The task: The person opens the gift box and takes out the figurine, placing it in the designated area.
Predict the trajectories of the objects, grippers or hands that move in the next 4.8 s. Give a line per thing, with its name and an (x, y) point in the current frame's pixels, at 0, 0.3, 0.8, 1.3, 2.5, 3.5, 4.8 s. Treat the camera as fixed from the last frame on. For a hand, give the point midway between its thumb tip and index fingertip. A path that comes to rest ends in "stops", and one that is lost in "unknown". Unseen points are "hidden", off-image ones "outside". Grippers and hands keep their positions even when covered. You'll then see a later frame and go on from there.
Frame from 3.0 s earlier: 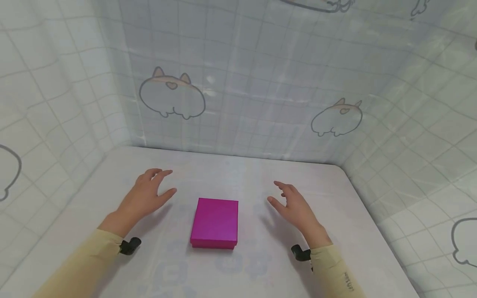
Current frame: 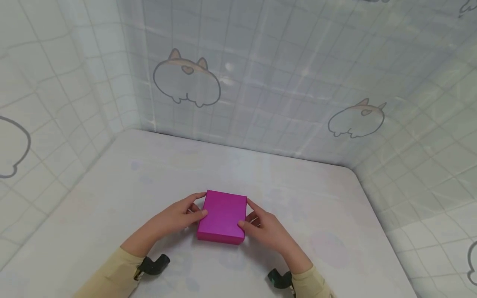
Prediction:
magenta gift box lid: (223, 215) (223, 214) (223, 211) (221, 202) (168, 182) (142, 201) (134, 213)
left hand: (196, 205) (195, 205) (195, 202) (191, 194) (135, 185) (102, 206) (113, 193)
right hand: (232, 212) (232, 211) (234, 207) (231, 199) (178, 184) (147, 221) (158, 220)

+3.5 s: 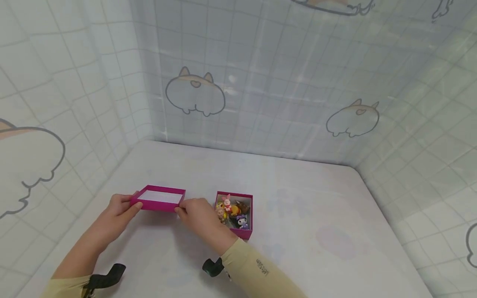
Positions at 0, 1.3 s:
magenta gift box lid: (160, 198) (154, 206)
left hand: (126, 202) (135, 191)
right hand: (164, 215) (174, 212)

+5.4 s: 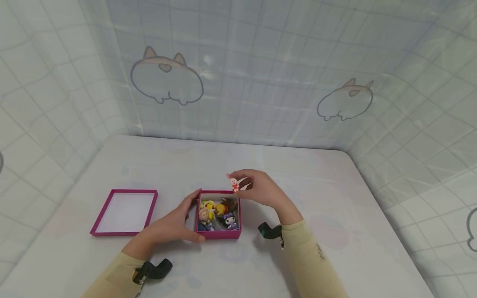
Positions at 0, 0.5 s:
pink and red figurine: (234, 184) (257, 176)
right hand: (221, 188) (245, 178)

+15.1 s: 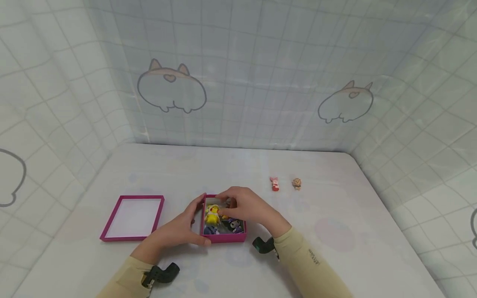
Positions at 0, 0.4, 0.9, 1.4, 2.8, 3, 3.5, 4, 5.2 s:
yellow Pikachu figurine: (212, 214) (212, 214) (212, 214) (212, 216) (212, 214) (212, 215) (211, 215) (213, 210) (228, 200)
right hand: (208, 208) (204, 212) (202, 217) (201, 219) (201, 217) (201, 217) (201, 218) (202, 213) (218, 201)

